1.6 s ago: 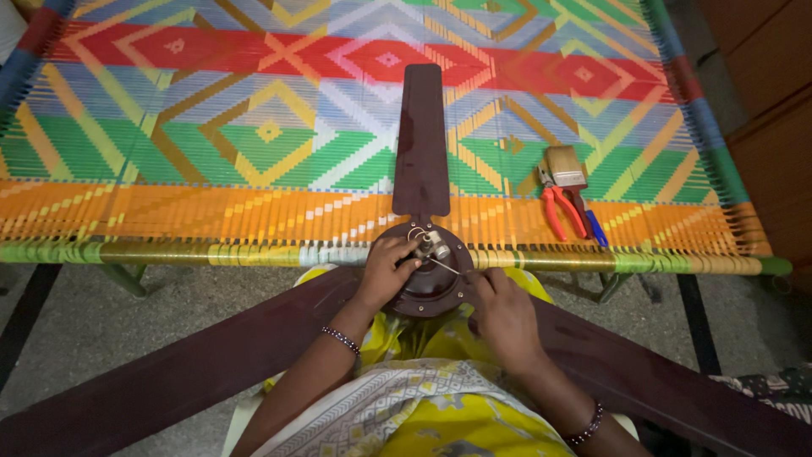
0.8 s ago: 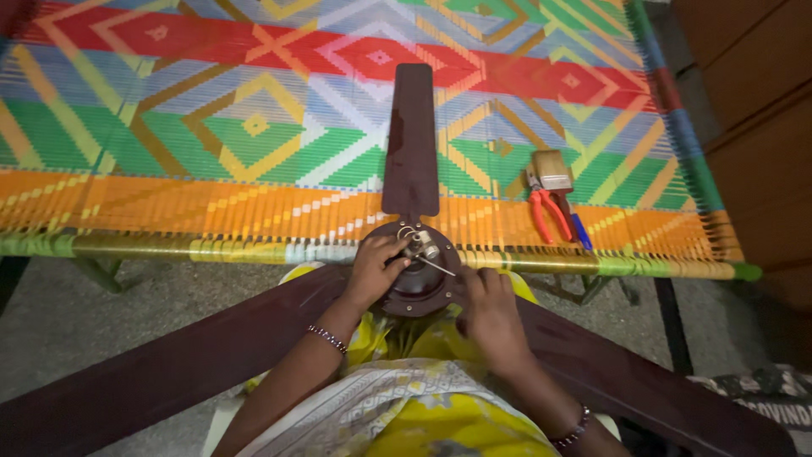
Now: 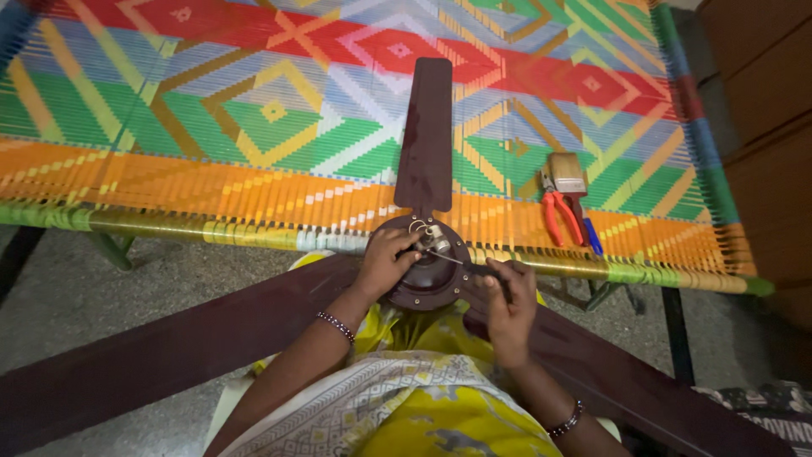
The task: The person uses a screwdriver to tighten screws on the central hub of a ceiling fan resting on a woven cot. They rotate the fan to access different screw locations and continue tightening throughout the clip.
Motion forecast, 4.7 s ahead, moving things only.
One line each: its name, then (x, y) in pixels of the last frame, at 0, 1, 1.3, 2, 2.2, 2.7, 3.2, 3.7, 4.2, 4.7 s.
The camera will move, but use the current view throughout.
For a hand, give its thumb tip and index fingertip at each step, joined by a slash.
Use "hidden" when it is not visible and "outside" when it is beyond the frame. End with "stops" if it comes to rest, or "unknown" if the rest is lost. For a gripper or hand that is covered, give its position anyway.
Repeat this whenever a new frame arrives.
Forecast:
black-handled screwdriver: (467, 265) (469, 261) (470, 263) (466, 267) (466, 267) (461, 270) (470, 263) (468, 267) (451, 276) (428, 291)
right hand: (490, 280)/(490, 265) (491, 275)/(498, 252) (489, 277)/(501, 262) (477, 283)/(485, 275) (480, 285)/(485, 272) (480, 284)/(480, 272) (492, 276)/(495, 262) (482, 283)/(485, 271) (465, 303)/(452, 289) (463, 306)/(449, 275)

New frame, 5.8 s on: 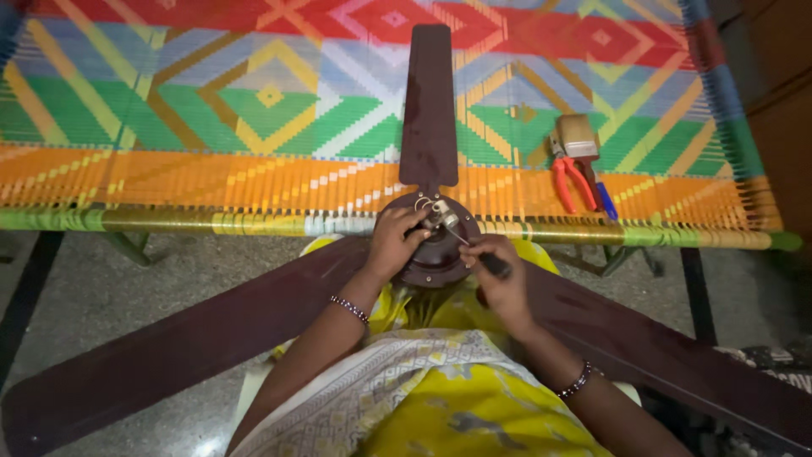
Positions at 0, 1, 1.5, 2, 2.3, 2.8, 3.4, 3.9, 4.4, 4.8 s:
right hand: (466, 258)/(470, 252) (499, 248)/(488, 243) (497, 247)/(488, 243) (491, 250)/(482, 245) (492, 250)/(484, 246) (479, 255)/(482, 250) (473, 260)/(480, 252) (489, 250)/(491, 247) (487, 251)/(495, 237) (488, 251)/(499, 243)

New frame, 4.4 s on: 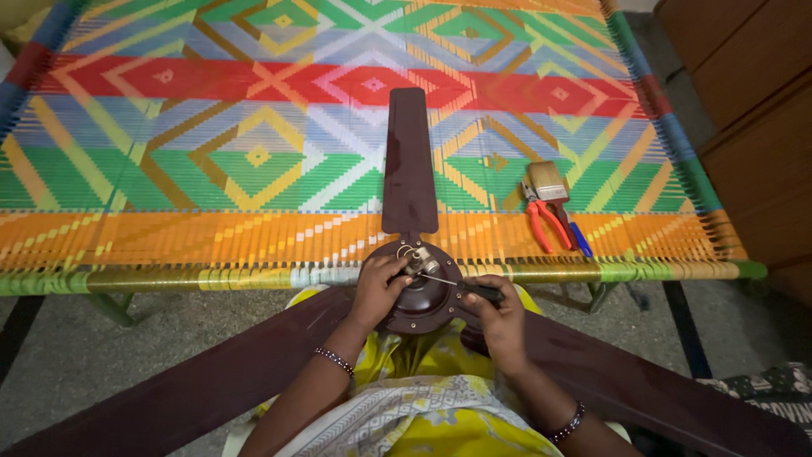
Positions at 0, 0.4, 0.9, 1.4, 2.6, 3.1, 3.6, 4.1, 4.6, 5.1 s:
black-handled screwdriver: (459, 284) (458, 286) (454, 288) (454, 288) (453, 287) (452, 290) (432, 301) (442, 293) (482, 274) (480, 314)
left hand: (410, 280)/(407, 257) (410, 281)/(407, 258) (408, 281)/(407, 258) (407, 278)/(406, 256) (407, 279)/(406, 258) (408, 278)/(406, 257) (403, 278)/(401, 251) (411, 285)/(394, 248) (418, 281)/(401, 243) (418, 283)/(409, 255)
right hand: (471, 296)/(477, 282) (472, 296)/(481, 288) (465, 300)/(472, 288) (470, 303)/(475, 293) (466, 300)/(474, 293) (462, 306)/(468, 297) (437, 337)/(428, 328) (447, 325)/(443, 309) (502, 279)/(513, 259) (472, 272)/(475, 271)

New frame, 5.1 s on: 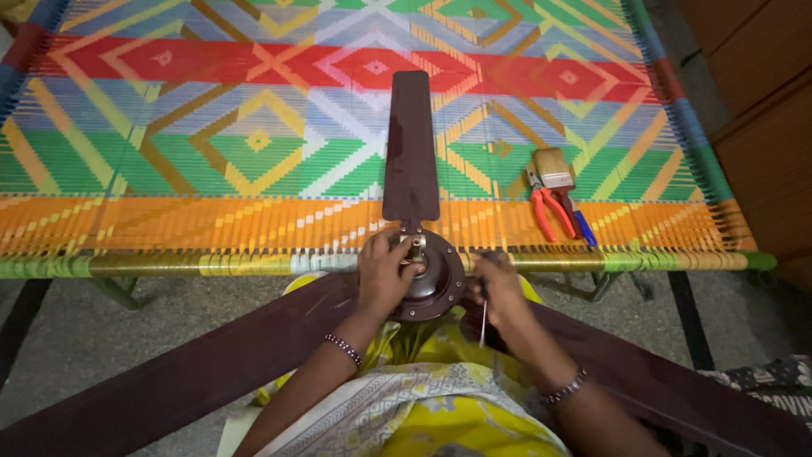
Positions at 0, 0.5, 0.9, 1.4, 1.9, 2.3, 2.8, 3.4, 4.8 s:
black-handled screwdriver: (485, 300) (455, 300) (451, 298) (448, 267) (447, 268) (438, 271) (487, 278) (483, 278) (464, 282)
left hand: (421, 268)/(413, 240) (417, 266)/(412, 243) (417, 265)/(414, 244) (418, 267)/(414, 246) (420, 272)/(407, 223) (420, 272)/(407, 225) (421, 273)/(418, 241) (417, 269)/(415, 232) (418, 273)/(417, 246)
right hand: (476, 258)/(480, 257) (429, 257)/(432, 262) (428, 261)/(430, 263) (428, 261)/(435, 259) (428, 262)/(433, 258) (429, 264)/(434, 257) (470, 265)/(475, 262) (496, 295)/(500, 284) (464, 287)/(463, 278)

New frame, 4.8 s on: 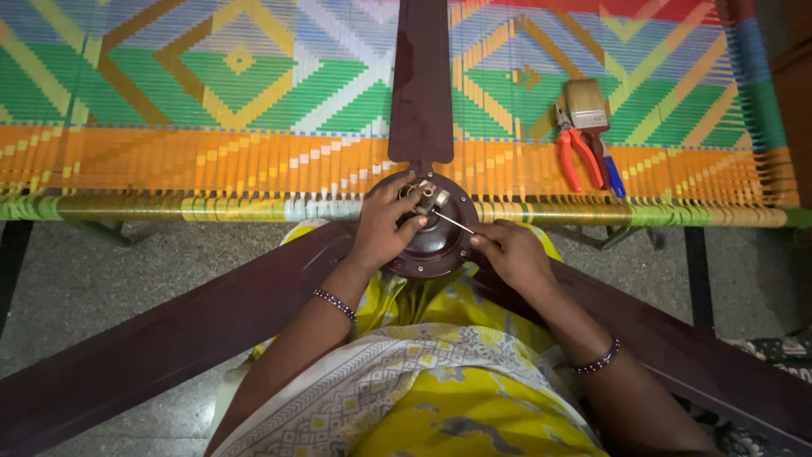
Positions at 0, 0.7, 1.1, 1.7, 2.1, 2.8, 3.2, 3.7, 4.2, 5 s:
black-handled screwdriver: (475, 234) (473, 231) (478, 230) (470, 226) (472, 230) (476, 234) (479, 234) (478, 233) (465, 207) (455, 202)
left hand: (423, 222)/(422, 192) (424, 221)/(423, 192) (423, 221)/(421, 193) (427, 222)/(423, 191) (426, 222)/(423, 189) (427, 224)/(424, 191) (428, 221)/(425, 189) (428, 223)/(423, 173) (426, 222)/(419, 173) (424, 223)/(411, 170)
right hand: (474, 239)/(473, 229) (473, 234)/(476, 227) (474, 238)/(480, 228) (471, 240)/(481, 235) (475, 243)/(465, 216) (480, 235)/(484, 230) (474, 248)/(483, 231) (481, 244)/(484, 233) (449, 218)/(451, 220) (436, 211)/(438, 213)

